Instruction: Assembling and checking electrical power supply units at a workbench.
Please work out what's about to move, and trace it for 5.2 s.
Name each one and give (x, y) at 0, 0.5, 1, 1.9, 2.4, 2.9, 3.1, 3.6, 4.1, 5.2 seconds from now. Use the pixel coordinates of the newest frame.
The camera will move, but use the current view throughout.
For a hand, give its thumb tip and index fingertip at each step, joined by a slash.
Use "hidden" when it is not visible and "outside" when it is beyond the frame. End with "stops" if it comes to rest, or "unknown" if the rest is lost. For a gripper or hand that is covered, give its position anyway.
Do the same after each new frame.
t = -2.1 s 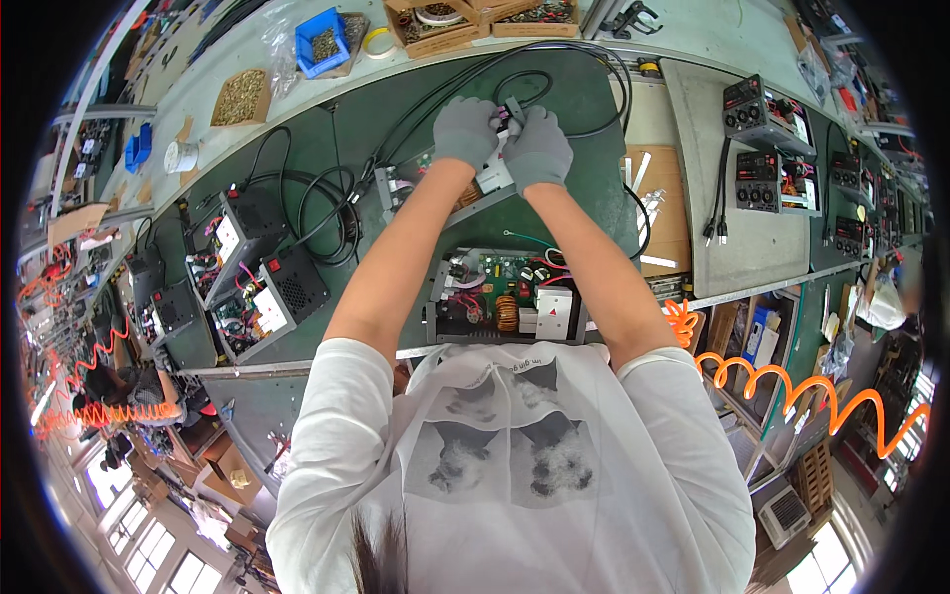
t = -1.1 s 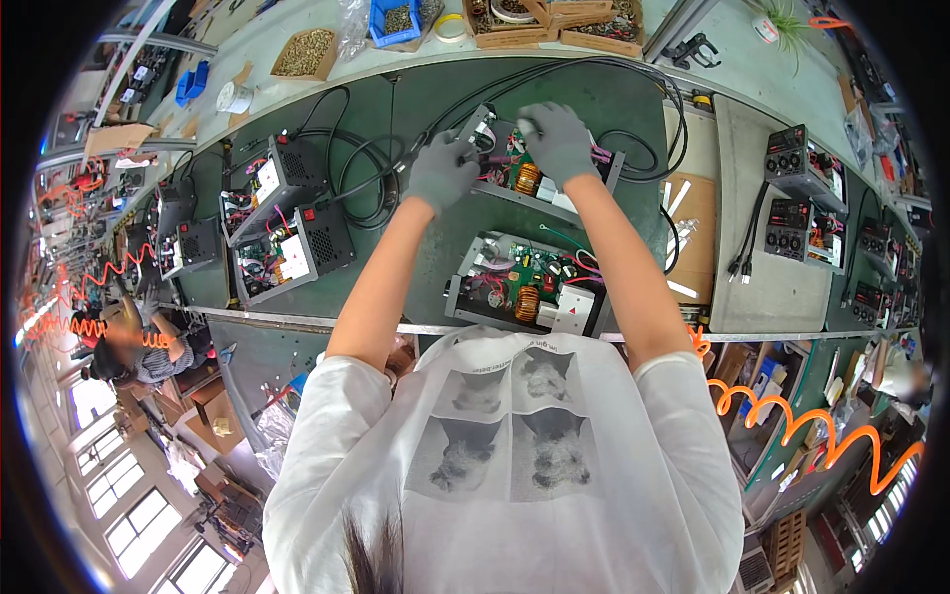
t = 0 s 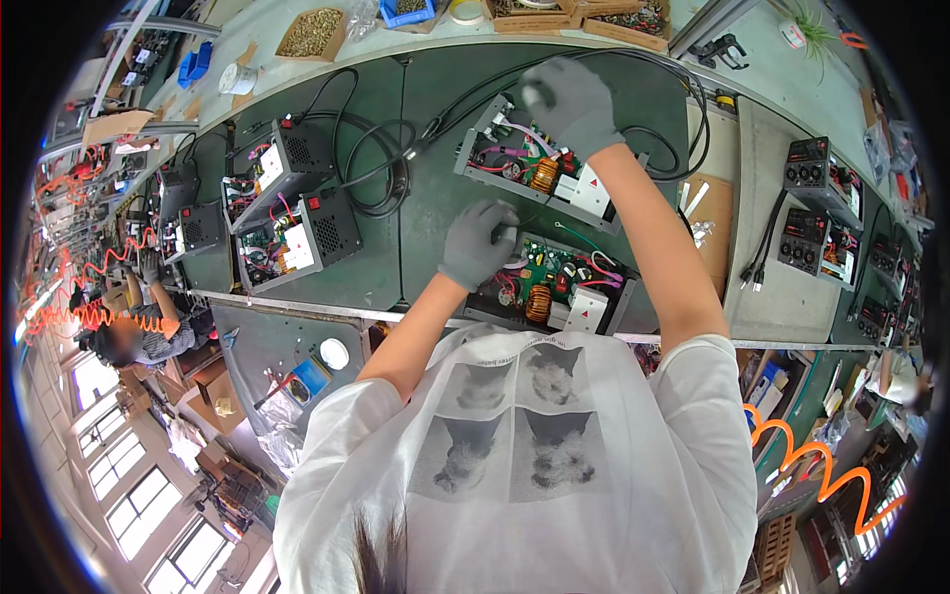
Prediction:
left hand: (509, 230)/(508, 222) (491, 198)/(493, 183) (509, 177)/(507, 169) (507, 151)/(499, 147) (482, 155)/(456, 130) (484, 152)/(465, 129) (485, 152)/(469, 130) (485, 152)/(469, 131) (488, 153)/(472, 129) (473, 169)/(458, 153)
right hand: (533, 94)/(525, 82) (508, 172)/(505, 162) (550, 141)/(527, 140) (531, 147)/(520, 142) (521, 142)/(521, 133) (521, 144)/(522, 138) (518, 145)/(520, 137) (514, 143)/(519, 137) (517, 141)/(525, 131) (493, 157)/(483, 151)

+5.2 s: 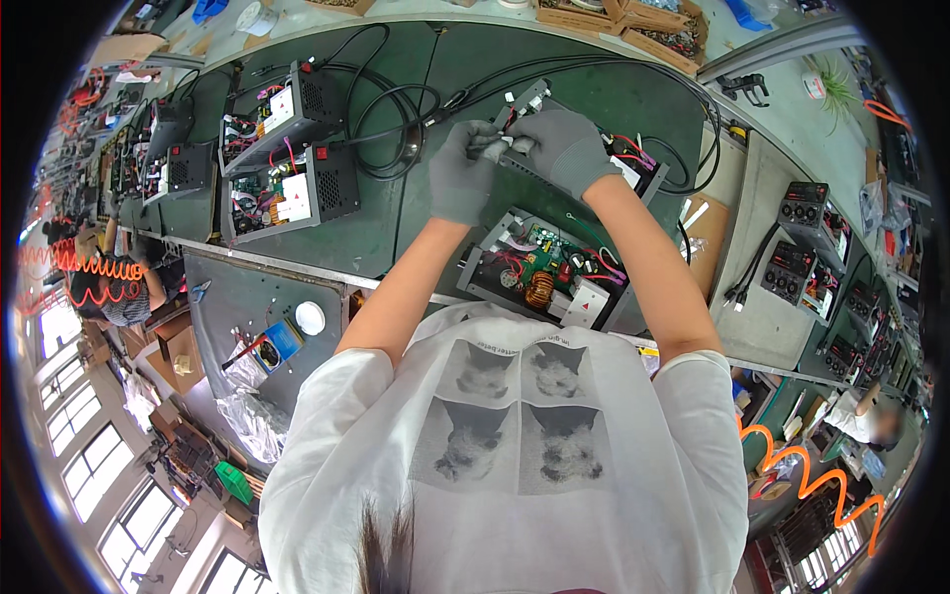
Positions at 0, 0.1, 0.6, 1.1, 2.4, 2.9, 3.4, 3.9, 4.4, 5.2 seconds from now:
left hand: (500, 145)/(488, 126) (494, 138)/(483, 116) (495, 137)/(488, 114) (497, 138)/(488, 115) (519, 132)/(513, 111) (530, 135)/(525, 127) (538, 131)/(531, 110) (510, 118)/(501, 81) (503, 119)/(504, 84) (501, 124)/(512, 91)
right hand: (523, 137)/(512, 129) (531, 133)/(526, 128) (543, 133)/(544, 127) (536, 128)/(539, 127) (536, 114)/(542, 109) (582, 102)/(586, 94) (545, 111)/(551, 112) (558, 99)/(565, 94) (552, 103)/(553, 96) (548, 98)/(534, 77)

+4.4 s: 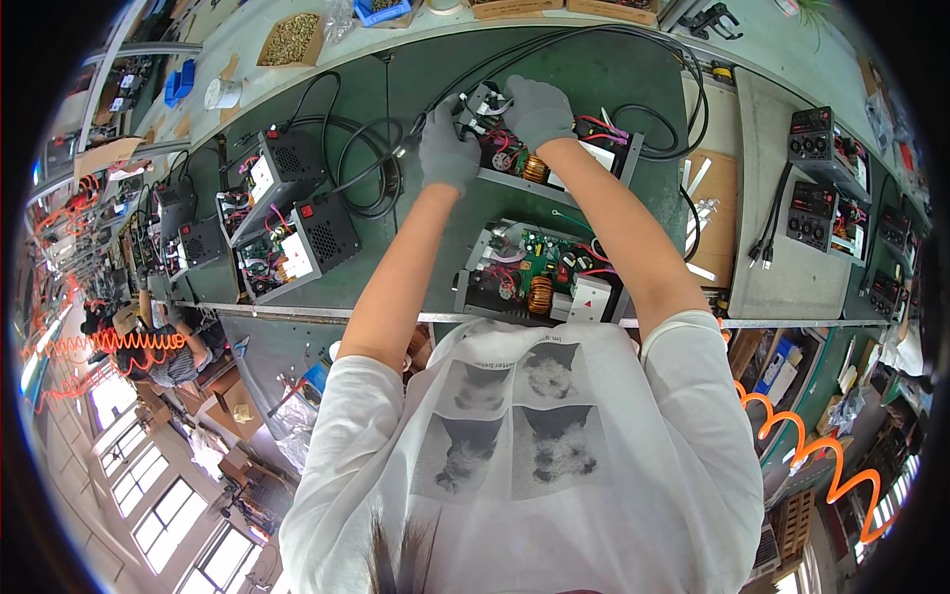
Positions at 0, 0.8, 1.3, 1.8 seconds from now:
left hand: (465, 133)/(455, 98) (465, 138)/(466, 102) (474, 129)/(481, 93) (488, 126)/(480, 118)
right hand: (510, 101)/(511, 94) (507, 97)/(486, 80) (549, 109)/(546, 97) (541, 107)/(521, 104)

